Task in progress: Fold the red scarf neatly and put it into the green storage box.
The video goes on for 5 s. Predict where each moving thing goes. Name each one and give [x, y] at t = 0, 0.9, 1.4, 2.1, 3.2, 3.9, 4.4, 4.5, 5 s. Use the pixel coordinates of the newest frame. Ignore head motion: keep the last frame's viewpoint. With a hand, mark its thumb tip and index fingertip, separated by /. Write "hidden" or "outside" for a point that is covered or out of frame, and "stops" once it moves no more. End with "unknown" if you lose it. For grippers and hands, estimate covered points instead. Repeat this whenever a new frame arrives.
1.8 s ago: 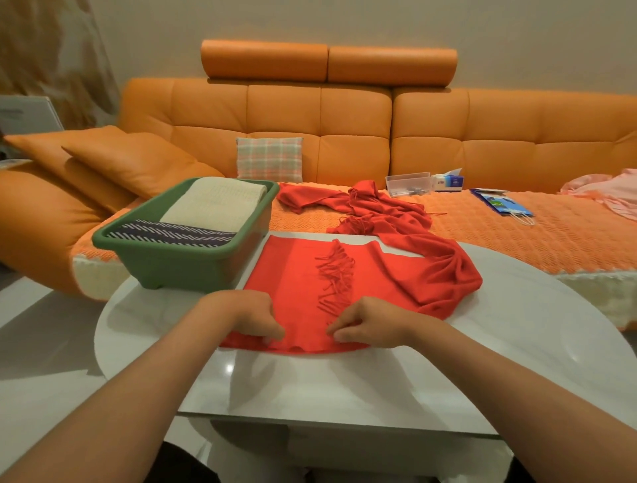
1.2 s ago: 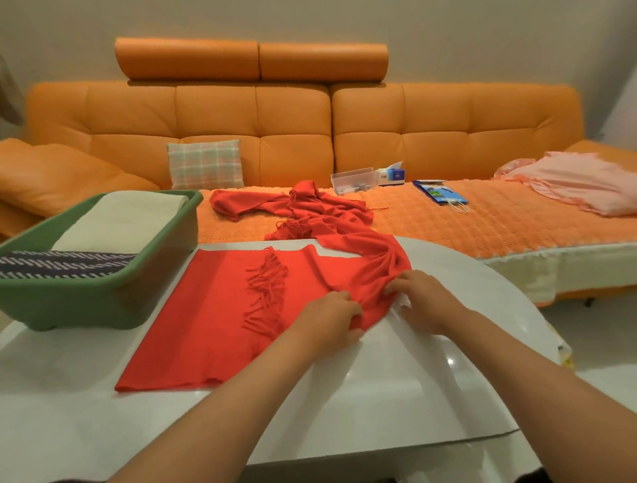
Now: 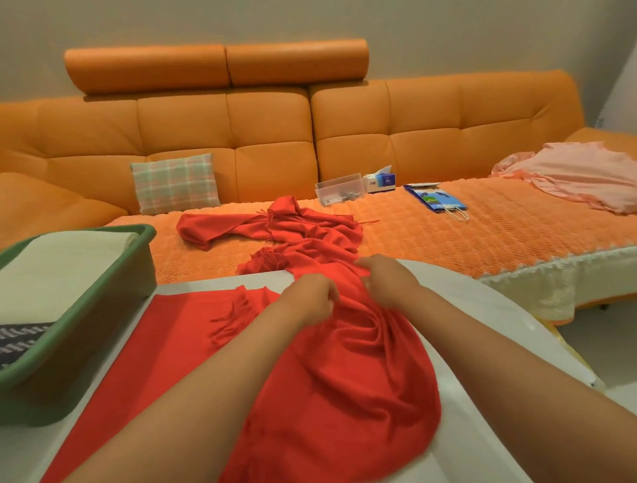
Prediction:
red fringed scarf: [309, 359] [331, 350] [331, 354] [306, 358] [298, 389] [289, 395] [359, 425] [368, 416] [370, 390]
left hand: [328, 301]/[338, 303] [346, 303]/[345, 303] [346, 287]/[357, 272] [406, 402]/[389, 387] [256, 424]/[269, 395] [81, 424]/[89, 414] [338, 343]/[338, 344] [377, 366]/[381, 360] [305, 413]/[311, 402]
right hand: [363, 277]/[354, 260] [409, 276]/[402, 268] [390, 304]/[387, 279] [421, 421]/[424, 407] [327, 416]/[322, 363] [211, 468]/[218, 406] [364, 338]/[355, 336] [385, 339]/[374, 360] [411, 394]/[401, 354]

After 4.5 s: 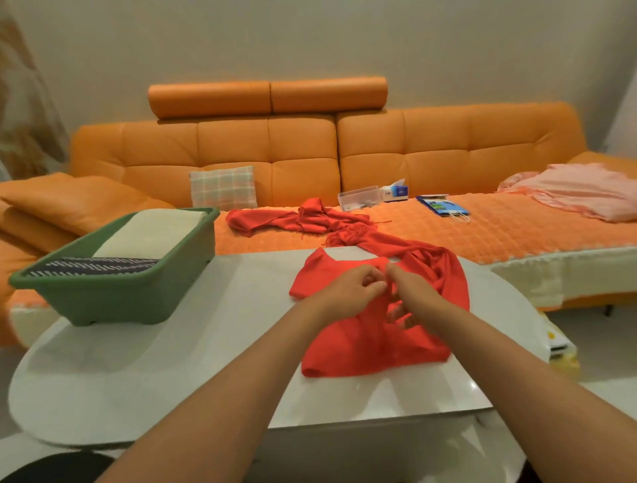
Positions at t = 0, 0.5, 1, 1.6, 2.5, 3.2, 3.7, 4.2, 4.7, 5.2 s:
red fringed scarf: [373, 319] [376, 311] [365, 317] [376, 311] [371, 306] [370, 306] [346, 305] [302, 297] [282, 277] [276, 289]
left hand: [380, 283]/[383, 281] [329, 323]/[333, 319] [311, 263]/[328, 254] [338, 277]/[337, 260] [327, 257]/[320, 239] [314, 257]/[312, 255] [282, 254]/[279, 257] [227, 258]/[237, 244] [252, 334]/[240, 319] [173, 345]/[186, 350]
right hand: [386, 267]/[379, 286] [405, 313]/[400, 290] [356, 273]/[356, 274] [360, 262]/[369, 263] [390, 251]/[382, 240] [367, 270]/[366, 256] [326, 272]/[325, 259] [283, 266]/[285, 253] [294, 299]/[287, 288] [290, 334]/[280, 335]

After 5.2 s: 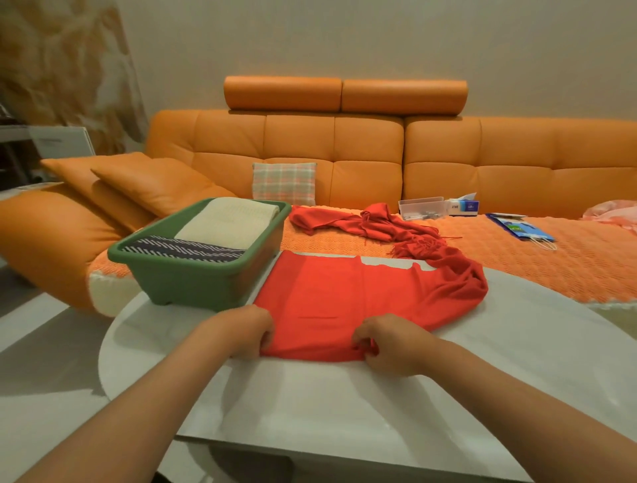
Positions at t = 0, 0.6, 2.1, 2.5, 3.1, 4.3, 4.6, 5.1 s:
red fringed scarf: [358, 299] [351, 293] [393, 314] [405, 295] [408, 277] [410, 316] [402, 306] [391, 293]
left hand: [249, 342]/[260, 349] [386, 337]/[387, 325] [422, 281]/[424, 281] [394, 246]/[397, 246] [444, 318]/[433, 307] [377, 339]/[391, 332] [355, 366]/[364, 354] [343, 354]/[344, 334]
right hand: [372, 351]/[358, 350] [459, 319]/[418, 298] [463, 284]/[452, 286] [525, 279]/[528, 286] [468, 325]/[466, 318] [466, 332]/[469, 339] [388, 366]/[389, 349] [365, 322]/[363, 328]

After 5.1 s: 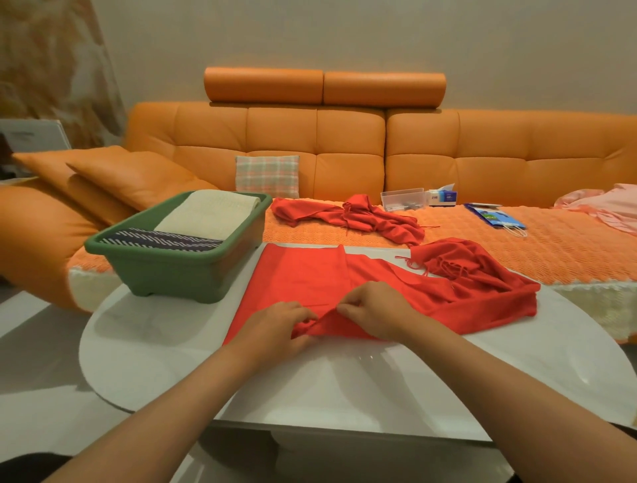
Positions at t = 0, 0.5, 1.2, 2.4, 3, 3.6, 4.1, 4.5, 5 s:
red fringed scarf: [363, 277] [352, 278] [368, 300] [388, 315] [409, 296] [377, 282] [390, 290] [391, 294] [380, 291]
left hand: [318, 336]/[319, 317] [330, 334]/[325, 315] [344, 325]/[350, 315] [427, 286]/[426, 269] [434, 248]/[437, 238] [443, 298]/[433, 278] [462, 305]/[451, 300] [455, 353]/[443, 345] [448, 318]/[450, 319]
right hand: [339, 305]/[338, 312] [356, 310]/[336, 302] [415, 344]/[411, 342] [451, 269]/[441, 272] [497, 240]/[495, 240] [473, 308]/[474, 306] [517, 333]/[528, 335] [509, 330]/[507, 335] [474, 311]/[476, 321]

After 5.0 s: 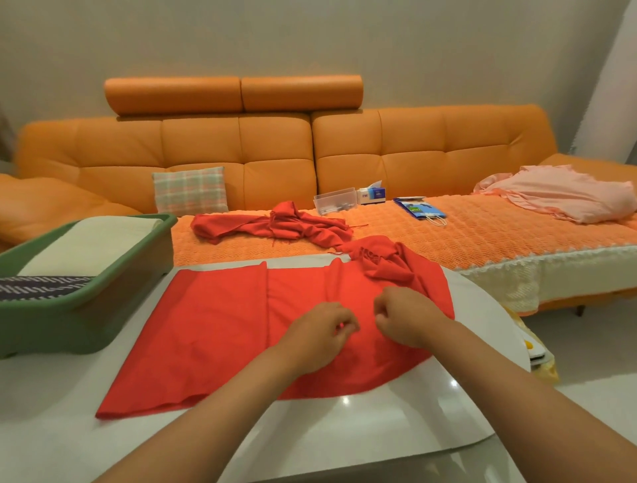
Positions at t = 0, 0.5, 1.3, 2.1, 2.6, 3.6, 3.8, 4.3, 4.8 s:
red fringed scarf: [284, 309] [288, 295] [280, 321] [294, 315] [329, 308] [364, 314] [365, 315] [362, 323] [350, 330]
left hand: [352, 326]/[357, 327] [358, 295]/[355, 277] [260, 334]/[259, 314] [142, 354]/[137, 347] [215, 280]/[238, 264] [332, 375]/[336, 329] [327, 381]/[335, 341] [312, 331]/[316, 331] [287, 282]/[298, 283]
right hand: [379, 314]/[382, 324] [357, 280]/[360, 266] [285, 310]/[285, 281] [228, 363]/[229, 330] [262, 300]/[268, 283] [404, 325]/[402, 322] [395, 325]/[399, 328] [399, 313]/[403, 312] [331, 285]/[333, 280]

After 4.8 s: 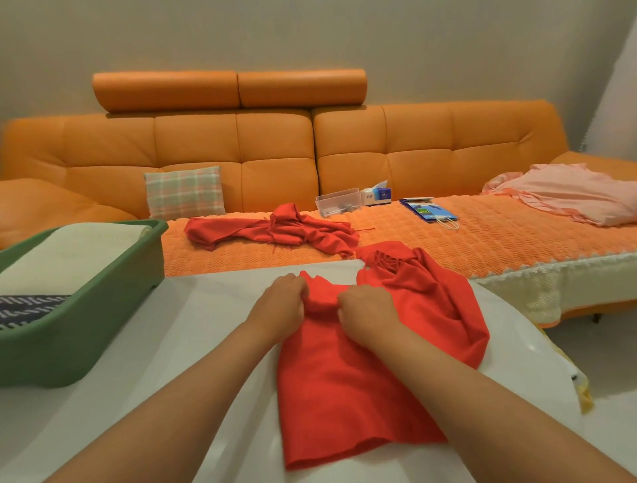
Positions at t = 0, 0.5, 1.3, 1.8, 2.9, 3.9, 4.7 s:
red fringed scarf: [363, 354] [361, 337] [344, 335] [346, 334] [233, 341] [247, 306] [242, 310]
left hand: [291, 299]/[303, 299] [285, 305]/[295, 284] [288, 303]/[273, 281] [279, 349]/[269, 331] [93, 415]/[116, 420] [173, 331]/[174, 314] [261, 367]/[263, 350]
right hand: [340, 303]/[343, 296] [368, 284]/[365, 281] [327, 294]/[321, 281] [318, 346]/[311, 304] [145, 407]/[156, 400] [179, 266]/[178, 259] [317, 335]/[308, 318]

